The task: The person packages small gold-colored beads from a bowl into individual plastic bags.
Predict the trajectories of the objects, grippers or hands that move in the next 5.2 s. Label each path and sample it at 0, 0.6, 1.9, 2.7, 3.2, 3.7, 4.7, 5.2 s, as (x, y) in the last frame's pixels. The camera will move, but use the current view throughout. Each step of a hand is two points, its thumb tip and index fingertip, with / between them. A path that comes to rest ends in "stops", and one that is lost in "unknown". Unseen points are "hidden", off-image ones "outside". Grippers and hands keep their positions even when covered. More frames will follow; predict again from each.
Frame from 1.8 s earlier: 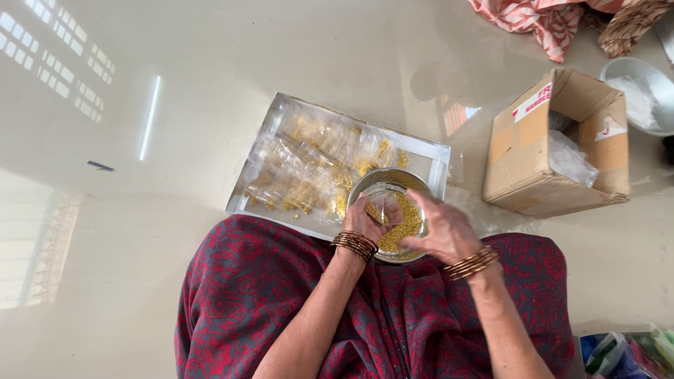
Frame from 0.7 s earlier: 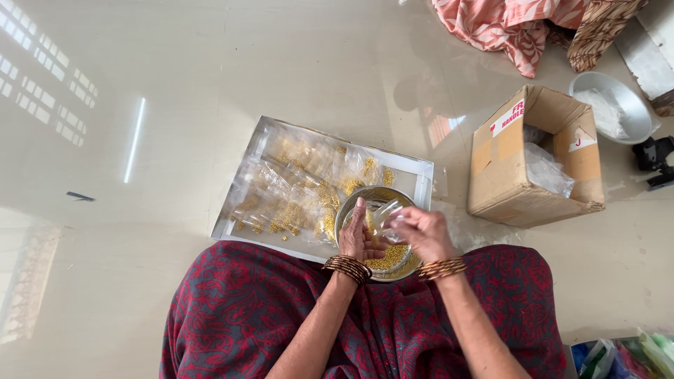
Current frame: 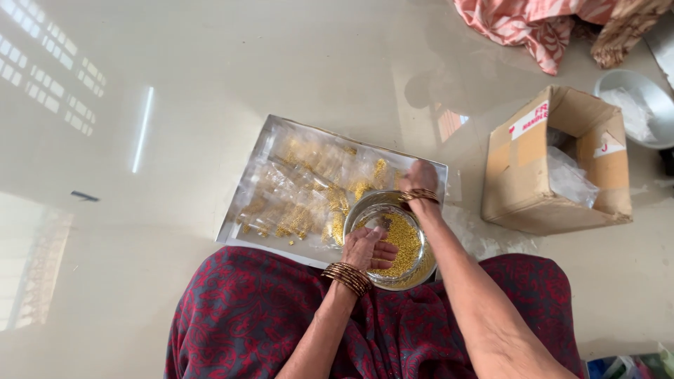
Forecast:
small clear plastic bag: hidden hidden (413, 259) (394, 231) (389, 235) (386, 236) (403, 225) (412, 230)
left hand: (378, 226)/(385, 236) (445, 288)/(442, 282) (396, 251)/(398, 255) (401, 245)/(387, 225) (377, 243)/(374, 233) (379, 235)/(373, 230) (389, 232)/(388, 224) (383, 226)/(383, 229)
right hand: (406, 177)/(412, 180) (472, 226)/(483, 218) (435, 266)/(431, 251) (464, 213)/(476, 200) (410, 240)/(410, 239) (392, 243)/(398, 237) (420, 235)/(415, 235) (423, 233)/(428, 240)

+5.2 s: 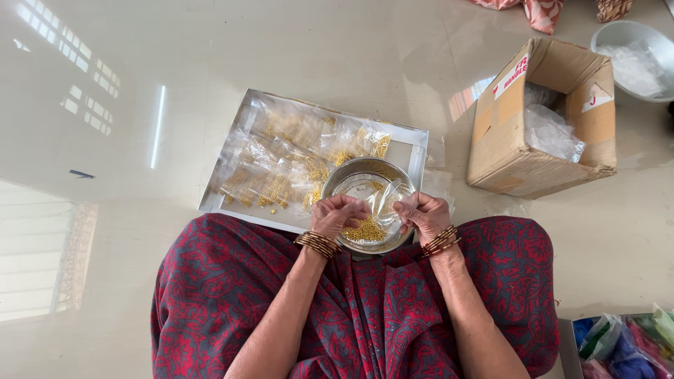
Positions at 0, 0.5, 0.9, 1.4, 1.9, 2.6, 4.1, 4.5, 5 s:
small clear plastic bag: (388, 203) (366, 213) (365, 210) (370, 213) (365, 213) (364, 215) (364, 206) (368, 207) (364, 215)
right hand: (397, 206)/(404, 213) (362, 229)/(382, 224) (359, 229)/(375, 225) (381, 209)/(374, 206) (367, 216)/(364, 215) (369, 210)/(372, 212) (370, 221)/(366, 212) (374, 221)/(371, 215) (372, 233)/(365, 223)

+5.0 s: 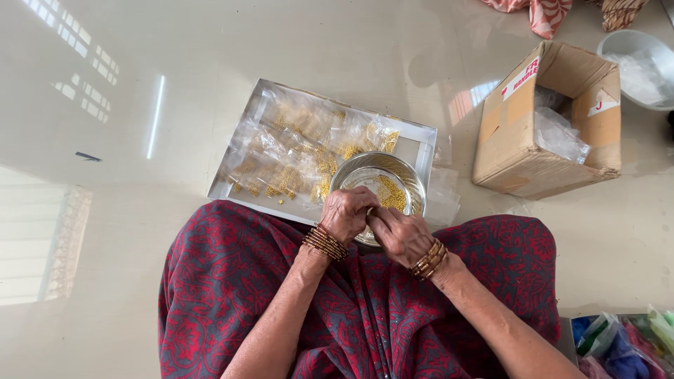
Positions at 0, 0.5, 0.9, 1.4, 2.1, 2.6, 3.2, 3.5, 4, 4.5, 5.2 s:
small clear plastic bag: (372, 211) (372, 206) (348, 192) (334, 184) (338, 181) (328, 179) (339, 185) (344, 186) (354, 192) (351, 191) (374, 206)
small empty clear plastic bag: hidden (379, 195) (379, 195) (369, 192) (456, 169) hidden hidden hidden hidden hidden hidden
left hand: (367, 208)/(375, 203) (363, 209)/(373, 198) (342, 187)/(356, 180) (317, 173)/(331, 165) (319, 173)/(331, 168) (310, 165)/(321, 159) (328, 169)/(342, 169) (338, 172)/(346, 168) (341, 183)/(351, 177) (340, 180)/(348, 177) (369, 209)/(368, 200)
right hand: (379, 229)/(373, 219) (374, 222)/(376, 217) (390, 197)/(399, 184) (375, 202)/(379, 196) (435, 196)/(437, 182) (376, 200)/(373, 184) (369, 220)/(380, 206) (359, 239)/(381, 204) (355, 230)/(374, 202) (362, 222)/(365, 218) (377, 195)/(378, 191)

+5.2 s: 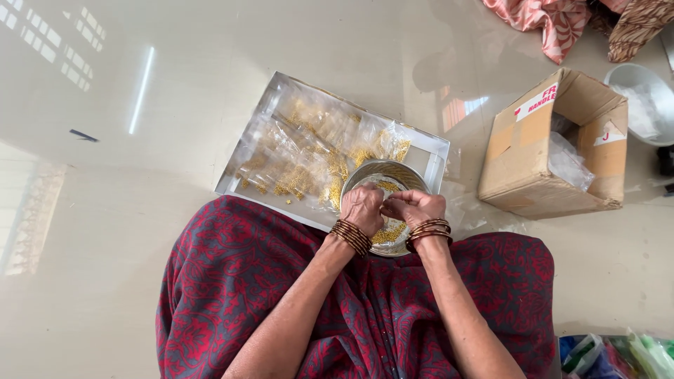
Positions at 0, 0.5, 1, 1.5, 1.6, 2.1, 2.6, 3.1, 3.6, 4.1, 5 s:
small clear plastic bag: (383, 211) (387, 207) (389, 212) (390, 214) (389, 214) (389, 212) (383, 208) (399, 219) (393, 224) (406, 222) (403, 210)
left hand: (377, 212)/(378, 204) (382, 218)/(387, 208) (383, 216)/(383, 208) (388, 215)/(386, 208) (388, 215)/(387, 208) (387, 210)/(384, 203) (379, 189)/(378, 183) (386, 194)/(394, 194) (385, 189)/(391, 195) (396, 204)/(400, 206) (387, 195)/(391, 196)
right hand: (389, 200)/(390, 197) (399, 198)/(400, 194) (389, 202)/(391, 199) (389, 208)/(394, 201) (390, 207)/(394, 199) (397, 207)/(387, 200) (386, 221)/(388, 220) (410, 223)/(407, 219) (407, 224)/(405, 215) (411, 221)/(405, 196) (412, 213)/(424, 194)

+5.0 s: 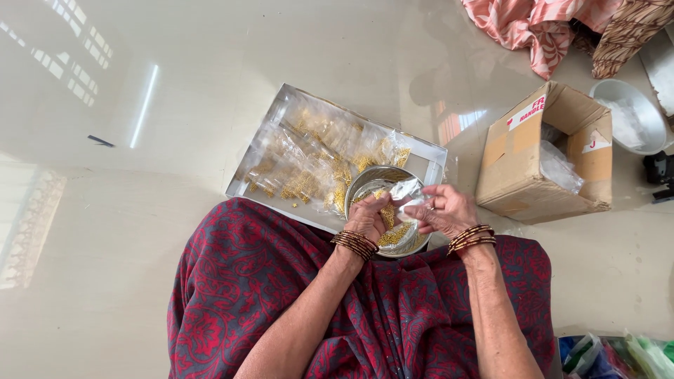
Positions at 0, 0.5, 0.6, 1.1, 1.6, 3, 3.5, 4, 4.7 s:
small clear plastic bag: (403, 202) (424, 188) (432, 181) (410, 156) (405, 150) stops
small clear plastic bag: hidden hidden hidden hidden hidden (422, 216) (419, 206) (413, 219) (397, 223)
left hand: (387, 194)/(391, 195) (366, 192)/(372, 194) (368, 191)/(375, 196) (370, 188)/(377, 196) (368, 194)/(374, 201) (409, 201)/(417, 208) (401, 201)/(410, 197) (406, 230)/(409, 204) (408, 250)/(419, 214)
right hand: (411, 209)/(421, 192) (434, 194)/(434, 192) (437, 186)/(440, 184) (422, 149)/(413, 155) (437, 160)/(435, 159) (451, 211)/(450, 203) (426, 216)/(434, 205) (422, 224)/(415, 219) (412, 236)/(391, 225)

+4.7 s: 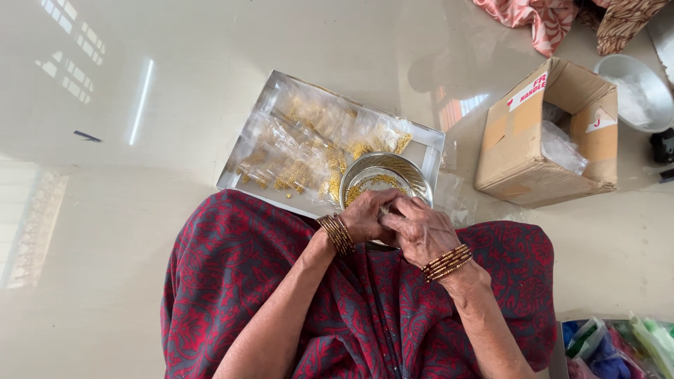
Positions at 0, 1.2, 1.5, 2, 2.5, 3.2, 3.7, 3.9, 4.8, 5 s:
small clear plastic bag: (385, 214) (343, 172) (343, 171) (341, 175) (377, 196) (390, 206) (390, 208) (393, 207) (375, 190) (380, 194)
left hand: (397, 241)/(408, 204) (358, 187)/(350, 155) (359, 183)/(350, 155) (356, 185)/(348, 159) (379, 208)/(376, 180) (394, 221)/(390, 200) (399, 224)/(390, 203) (403, 223)/(400, 197) (385, 177)/(397, 167) (399, 207)/(395, 173)
right hand: (401, 227)/(379, 216) (360, 229)/(372, 208) (362, 221)/(366, 193) (361, 225)/(352, 203) (381, 218)/(383, 218) (394, 196)/(395, 193) (393, 203)/(392, 193) (392, 200)/(391, 189) (367, 231)/(360, 215) (364, 231)/(365, 227)

